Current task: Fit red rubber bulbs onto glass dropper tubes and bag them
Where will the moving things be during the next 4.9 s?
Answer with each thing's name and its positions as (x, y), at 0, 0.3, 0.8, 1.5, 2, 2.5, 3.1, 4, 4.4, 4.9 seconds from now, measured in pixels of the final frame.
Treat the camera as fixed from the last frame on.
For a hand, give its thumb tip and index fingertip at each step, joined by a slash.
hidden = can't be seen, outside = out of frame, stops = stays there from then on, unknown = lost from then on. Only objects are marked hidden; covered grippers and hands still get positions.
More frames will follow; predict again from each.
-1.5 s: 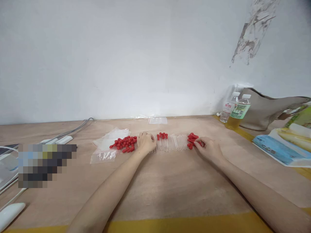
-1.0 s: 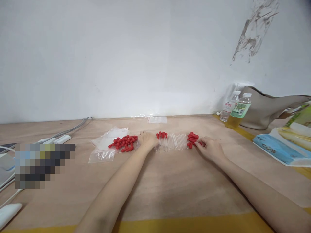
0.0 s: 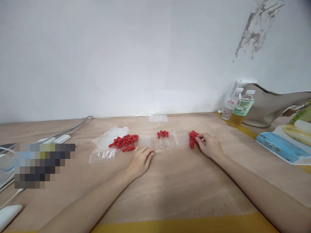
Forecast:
clear glass dropper tube: (155, 151) (155, 151) (155, 151) (156, 151) (158, 153) (159, 155) (158, 156) (157, 154) (157, 151) (165, 134)
red rubber bulb: hidden hidden (195, 139) (166, 151) (167, 153) (168, 155) (165, 156) (165, 153) (165, 150) (174, 125)
left hand: (153, 153)/(155, 153) (152, 153)/(154, 154) (152, 153)/(154, 154) (153, 154)/(156, 152) (151, 157)/(160, 152) (151, 157)/(160, 154) (152, 158)/(160, 155) (153, 157)/(156, 156) (154, 155)/(157, 153) (153, 153)/(153, 146)
right hand: (198, 138)/(197, 139) (199, 138)/(199, 138) (195, 140)/(192, 137) (165, 153)/(161, 151) (165, 155)/(162, 154) (164, 157)/(162, 158) (161, 158)/(158, 158) (163, 156)/(160, 156) (163, 154)/(161, 151) (172, 125)/(171, 123)

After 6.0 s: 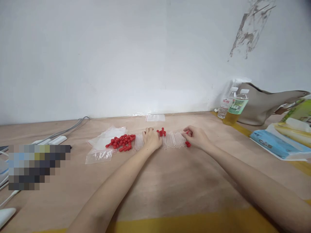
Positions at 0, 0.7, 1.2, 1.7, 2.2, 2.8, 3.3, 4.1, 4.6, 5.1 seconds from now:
clear glass dropper tube: hidden (153, 134) (152, 150) (154, 151) (154, 152) (156, 152) (157, 155) (157, 158) (157, 156) (156, 155)
red rubber bulb: hidden hidden hidden (194, 136) (170, 149) (164, 151) (165, 155) (165, 158) (164, 156) (164, 154)
left hand: (160, 137)/(158, 138) (158, 134)/(155, 138) (148, 154)/(149, 151) (148, 154)/(151, 152) (148, 154)/(151, 153) (149, 156)/(153, 152) (150, 157)/(155, 154) (151, 158)/(156, 156) (152, 159)/(157, 156) (152, 157)/(155, 154)
right hand: (183, 134)/(184, 133) (196, 137)/(196, 138) (195, 144)/(193, 142) (196, 139)/(191, 135) (172, 153)/(168, 147) (163, 154)/(158, 152) (163, 157)/(160, 157) (161, 161)/(161, 161) (161, 158)/(161, 159) (161, 157)/(159, 157)

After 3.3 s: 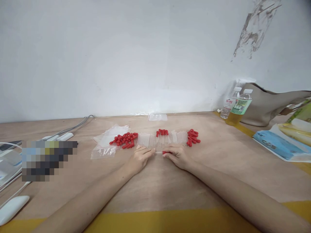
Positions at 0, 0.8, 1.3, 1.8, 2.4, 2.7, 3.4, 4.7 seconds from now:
clear glass dropper tube: (158, 153) (159, 156) (159, 154) (158, 153) (158, 152) (165, 137) hidden hidden
red rubber bulb: (166, 153) (166, 156) (166, 154) (165, 152) (167, 150) (174, 128) hidden hidden
left hand: (152, 154)/(157, 151) (153, 155)/(158, 153) (154, 156)/(158, 153) (153, 155)/(157, 151) (154, 156)/(156, 153) (153, 153)/(154, 146) (154, 152)/(154, 152) (159, 140)/(159, 139)
right hand: (164, 154)/(161, 155) (163, 158)/(162, 158) (163, 156)/(162, 157) (162, 154)/(160, 154) (164, 153)/(162, 153) (172, 127)/(171, 125) (175, 128)/(175, 129) (196, 139)/(197, 143)

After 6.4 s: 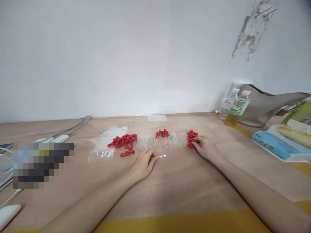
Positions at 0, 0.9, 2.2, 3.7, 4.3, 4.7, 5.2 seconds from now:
clear glass dropper tube: (160, 157) (158, 152) (161, 156) (164, 152) (160, 138) hidden hidden
red rubber bulb: (195, 140) (167, 151) (169, 155) (174, 143) (163, 128) hidden hidden
left hand: (156, 157)/(156, 160) (153, 153)/(157, 154) (156, 157)/(161, 157) (155, 155)/(157, 153) (159, 147)/(158, 146) (159, 149)/(157, 145) (167, 146)/(168, 139)
right hand: (193, 142)/(192, 141) (167, 154)/(164, 149) (167, 157)/(165, 158) (172, 145)/(169, 141) (159, 129)/(161, 128) (169, 128)/(169, 127) (196, 139)/(194, 139)

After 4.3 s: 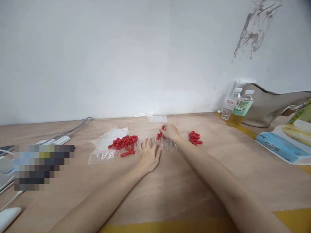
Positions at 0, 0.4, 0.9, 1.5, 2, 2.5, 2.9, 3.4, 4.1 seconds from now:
clear glass dropper tube: hidden hidden hidden hidden hidden hidden (160, 145) (157, 160) (161, 159)
red rubber bulb: hidden hidden hidden hidden hidden (196, 142) (195, 140) (178, 153) (172, 158)
left hand: (160, 149)/(159, 147) (160, 150)/(158, 147) (168, 148)/(169, 140) (167, 145)/(166, 141) (168, 139)/(163, 137) (169, 138)/(164, 138) (163, 144)/(160, 148) (156, 161)/(154, 159) (157, 159)/(157, 162)
right hand: (161, 130)/(162, 129) (171, 129)/(171, 128) (198, 140)/(195, 140) (199, 141)/(196, 143) (199, 142)/(197, 144) (193, 143)/(196, 146) (196, 142)/(197, 146) (181, 156)/(174, 152) (175, 161)/(172, 158)

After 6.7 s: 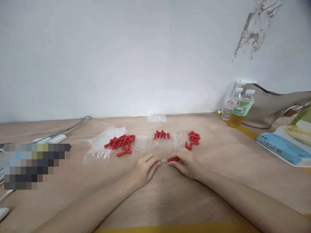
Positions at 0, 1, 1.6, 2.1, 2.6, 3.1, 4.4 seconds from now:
clear glass dropper tube: hidden hidden hidden hidden (155, 145) (160, 155) (161, 157)
red rubber bulb: hidden hidden hidden hidden (193, 139) (177, 152) (170, 157)
left hand: (158, 163)/(162, 162) (158, 139)/(157, 139) (168, 143)/(165, 142) (171, 140)/(165, 140) (157, 149)/(156, 151) (153, 158)/(158, 158) (152, 162)/(161, 158)
right hand: (171, 162)/(170, 162) (189, 143)/(189, 135) (195, 141)/(194, 141) (196, 144)/(193, 144) (195, 142)/(193, 143) (178, 154)/(174, 151) (168, 159)/(166, 160)

